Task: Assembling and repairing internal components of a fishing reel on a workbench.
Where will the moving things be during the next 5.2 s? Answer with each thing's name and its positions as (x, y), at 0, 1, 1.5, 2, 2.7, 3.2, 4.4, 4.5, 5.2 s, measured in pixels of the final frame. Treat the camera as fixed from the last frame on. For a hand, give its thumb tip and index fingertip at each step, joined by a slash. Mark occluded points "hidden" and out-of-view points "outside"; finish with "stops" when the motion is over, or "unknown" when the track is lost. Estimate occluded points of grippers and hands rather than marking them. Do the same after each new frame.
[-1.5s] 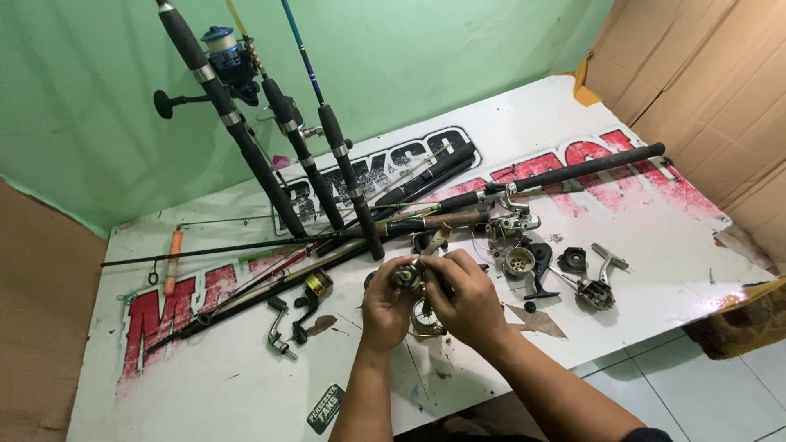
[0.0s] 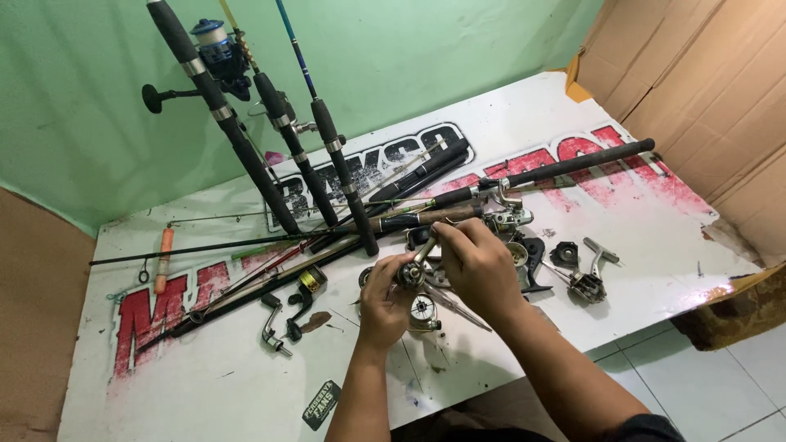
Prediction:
metallic spinning reel body: (414, 270) (418, 274) (414, 271) (411, 267) (404, 266) (401, 265) (400, 262) (397, 258) (395, 255)
small dark piece of sandpaper: hidden (434, 269) (436, 274) (440, 263) (450, 248) (436, 265) (435, 279) (432, 289) (427, 288)
left hand: (424, 279)/(415, 255) (424, 281)/(422, 258) (421, 279)/(416, 257) (422, 282)/(409, 256) (421, 286)/(406, 257) (417, 284)/(402, 254) (407, 284)/(392, 255) (399, 282)/(387, 254) (399, 278)/(382, 248)
right hand: (444, 237)/(435, 228) (432, 271)/(424, 255) (428, 274)/(419, 258) (431, 257)/(424, 246) (435, 240)/(432, 228) (420, 258)/(412, 248) (419, 272)/(418, 261) (413, 280)/(412, 269) (411, 281)/(407, 270)

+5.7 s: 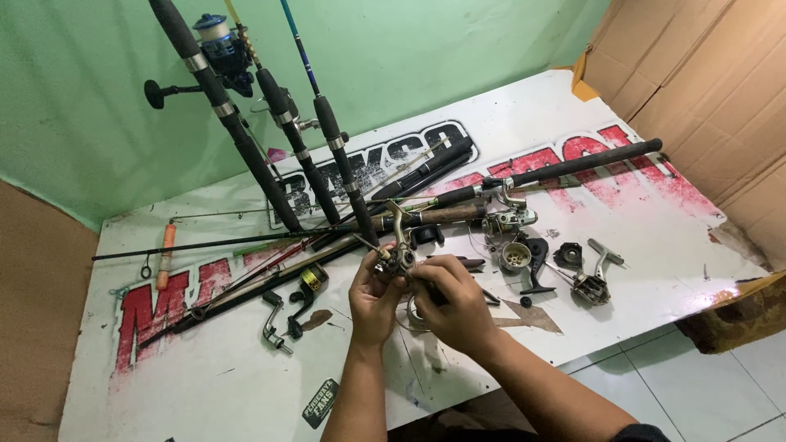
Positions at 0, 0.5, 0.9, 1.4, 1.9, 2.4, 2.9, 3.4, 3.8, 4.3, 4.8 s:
small dark piece of sandpaper: (431, 290) (430, 292) (438, 290) (437, 295) (441, 285) (444, 275) (438, 286) (431, 291) (439, 280) (430, 290) (426, 294)
right hand: (417, 283)/(411, 271) (413, 287)/(407, 276) (420, 284)/(414, 274) (422, 290)/(414, 276) (425, 282)/(418, 270) (430, 273)/(426, 261) (421, 280)/(415, 269) (412, 282)/(404, 273) (423, 276)/(417, 267) (413, 283)/(405, 275) (409, 287)/(401, 277)

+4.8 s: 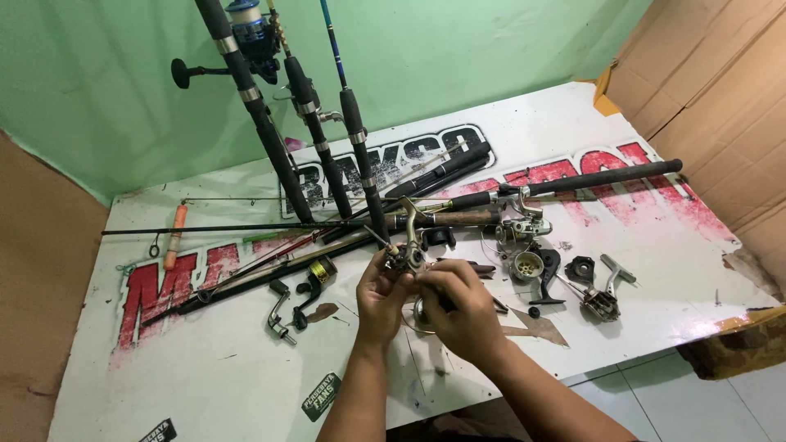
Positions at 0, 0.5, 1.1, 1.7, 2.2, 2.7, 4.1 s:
right hand: (423, 287)/(416, 277) (430, 278)/(424, 270) (429, 280)/(424, 272) (422, 283)/(415, 274) (422, 281)/(419, 270) (430, 274)/(425, 264) (430, 275)/(424, 266)

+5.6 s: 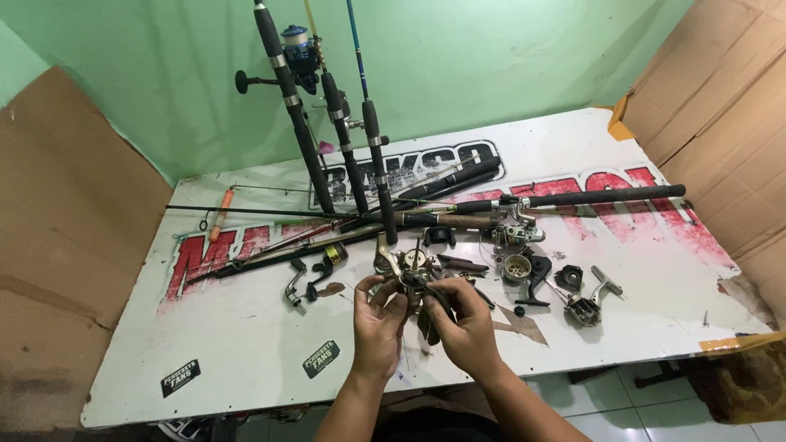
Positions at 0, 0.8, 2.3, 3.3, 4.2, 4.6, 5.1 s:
metallic spinning reel body: (409, 280) (387, 258) (399, 242) (386, 242) (387, 245) stops
small dark piece of sandpaper: (443, 303) (430, 270) (432, 248) (421, 258) (422, 254) (420, 257) (416, 258)
left hand: (401, 301)/(381, 278) (384, 269)/(380, 252) (397, 254)/(397, 235) (390, 255)/(387, 231) (389, 259)/(386, 238) (389, 264)/(386, 241) (388, 262)/(382, 243)
right hand: (426, 303)/(428, 291) (414, 272)/(414, 254) (417, 247)/(415, 231) (406, 257)/(404, 245) (409, 250)/(406, 240) (407, 253)/(404, 243) (403, 256)/(400, 244)

